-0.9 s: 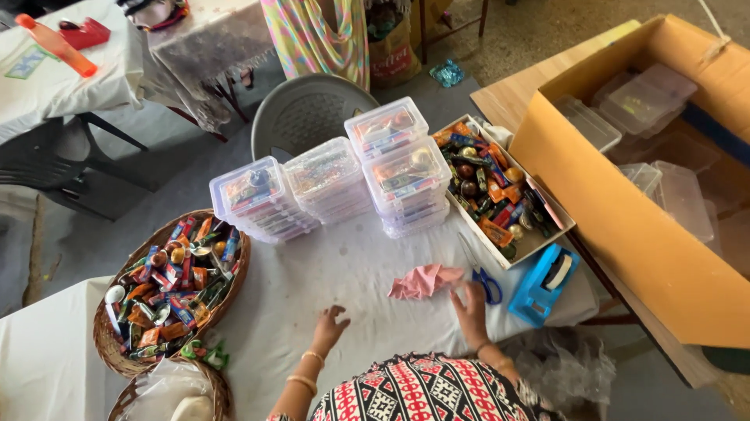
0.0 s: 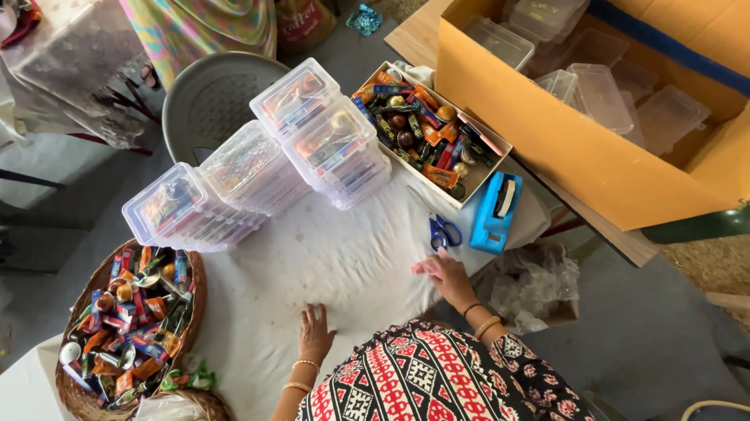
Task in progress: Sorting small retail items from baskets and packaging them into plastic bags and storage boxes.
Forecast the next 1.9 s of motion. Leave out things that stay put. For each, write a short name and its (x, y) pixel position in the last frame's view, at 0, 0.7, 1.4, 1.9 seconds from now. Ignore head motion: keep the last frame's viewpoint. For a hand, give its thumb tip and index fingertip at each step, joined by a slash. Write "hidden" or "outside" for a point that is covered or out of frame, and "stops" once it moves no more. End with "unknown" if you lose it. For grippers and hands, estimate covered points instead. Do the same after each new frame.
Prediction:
pink cloth: (431, 270) (459, 170) (434, 160) (418, 154)
right hand: (430, 274)/(429, 262) (460, 161)/(462, 162) (395, 130)/(398, 101) (417, 159)/(416, 142)

